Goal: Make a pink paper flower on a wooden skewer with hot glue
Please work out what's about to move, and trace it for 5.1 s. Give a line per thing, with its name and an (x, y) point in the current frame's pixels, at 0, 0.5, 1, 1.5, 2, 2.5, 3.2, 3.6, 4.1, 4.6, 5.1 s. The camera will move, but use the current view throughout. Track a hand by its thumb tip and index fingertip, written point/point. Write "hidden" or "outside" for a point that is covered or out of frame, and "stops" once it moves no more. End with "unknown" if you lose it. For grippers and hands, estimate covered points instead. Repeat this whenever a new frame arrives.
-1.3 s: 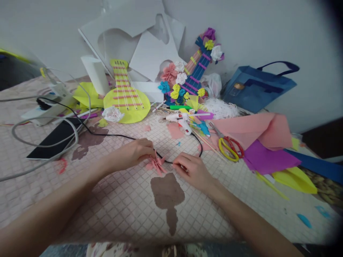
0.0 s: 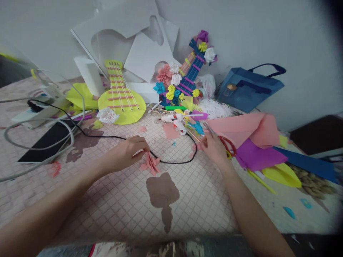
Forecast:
wooden skewer: (198, 139) (186, 143) (171, 158) (164, 177) (160, 175) (162, 173) (160, 173) (161, 167) (162, 166) (163, 167) (165, 166)
left hand: (146, 151)/(149, 155) (143, 165)/(140, 162) (147, 165)/(142, 165) (143, 161)/(143, 160) (150, 165)/(151, 169) (155, 176)/(153, 173) (152, 174)/(149, 174) (148, 172)/(153, 167) (150, 173)/(152, 172) stops
right hand: (203, 140)/(203, 140) (191, 146)/(186, 144) (176, 159)/(168, 157) (159, 178)/(156, 173) (161, 173)/(157, 172) (159, 173)/(158, 172) (154, 175)/(155, 170) (158, 170)/(158, 170) (158, 171)/(156, 170) (157, 171)/(155, 170) (157, 172)/(154, 171)

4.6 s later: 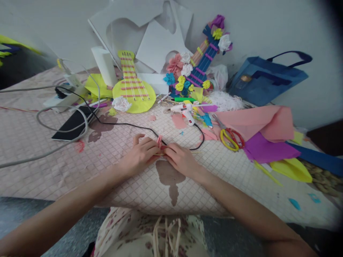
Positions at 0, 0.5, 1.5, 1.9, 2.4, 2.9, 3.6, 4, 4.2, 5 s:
wooden skewer: (170, 152) (173, 151) (177, 149) (177, 149) (178, 151) (178, 150) (179, 150) (178, 150) (178, 150) (174, 151)

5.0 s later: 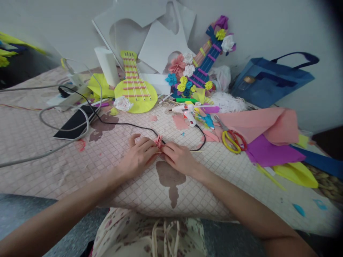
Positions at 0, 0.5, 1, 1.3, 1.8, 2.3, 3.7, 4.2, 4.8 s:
right hand: (163, 155)/(160, 152) (163, 155)/(161, 153) (164, 155)/(161, 152) (163, 154)/(161, 152) (162, 155)/(161, 153) (165, 155)/(166, 159) (162, 155)/(161, 158) stops

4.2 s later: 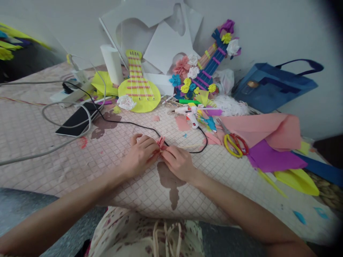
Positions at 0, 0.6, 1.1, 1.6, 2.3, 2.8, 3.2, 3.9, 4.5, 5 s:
pink paper flower: (161, 144) (161, 147) (159, 148) (158, 149) (158, 149) (159, 150) (159, 151) (159, 152) stops
left hand: (159, 152)/(158, 153) (157, 153)/(156, 155) (157, 157)/(156, 158) (155, 159)/(155, 160) stops

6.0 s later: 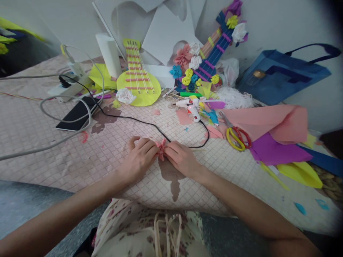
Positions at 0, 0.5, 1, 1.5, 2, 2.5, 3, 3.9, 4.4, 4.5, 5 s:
wooden skewer: hidden hidden hidden hidden hidden hidden (181, 154) (177, 154) (208, 149) (212, 145) (212, 139)
right hand: (164, 155)/(164, 157) (166, 153)/(164, 155) (163, 158)/(166, 160) (166, 154)/(165, 155) (164, 155)/(165, 156) (164, 156)/(164, 157) (162, 155)/(163, 157) (170, 156)/(170, 158) (206, 151)/(204, 151) (211, 147)/(211, 148) (194, 115)/(197, 111)

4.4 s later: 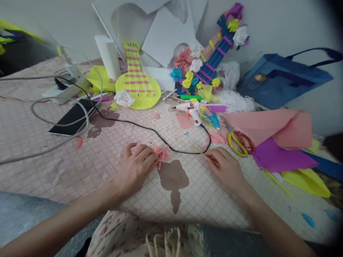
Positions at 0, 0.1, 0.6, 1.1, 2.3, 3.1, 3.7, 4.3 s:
wooden skewer: (210, 157) (213, 152) (214, 145) (214, 145) (220, 136) (218, 137) (216, 139) (216, 139)
white hot glue gun: (190, 109) (190, 109) (190, 109) (196, 96) (190, 106) (186, 106) (200, 135) (188, 153)
left hand: (156, 162)/(158, 162) (156, 162)/(158, 162) (156, 162)/(158, 163) (156, 162)/(159, 163) (158, 161)/(161, 163) (158, 161)/(161, 162) (159, 164)/(162, 165) (160, 166)/(162, 167)
right hand: (207, 158)/(205, 158) (213, 153)/(213, 155) (194, 120)/(197, 115) (194, 106)/(192, 109) (220, 138)/(221, 138) (185, 116)/(188, 118) (204, 151)/(201, 146) (196, 168)/(202, 169)

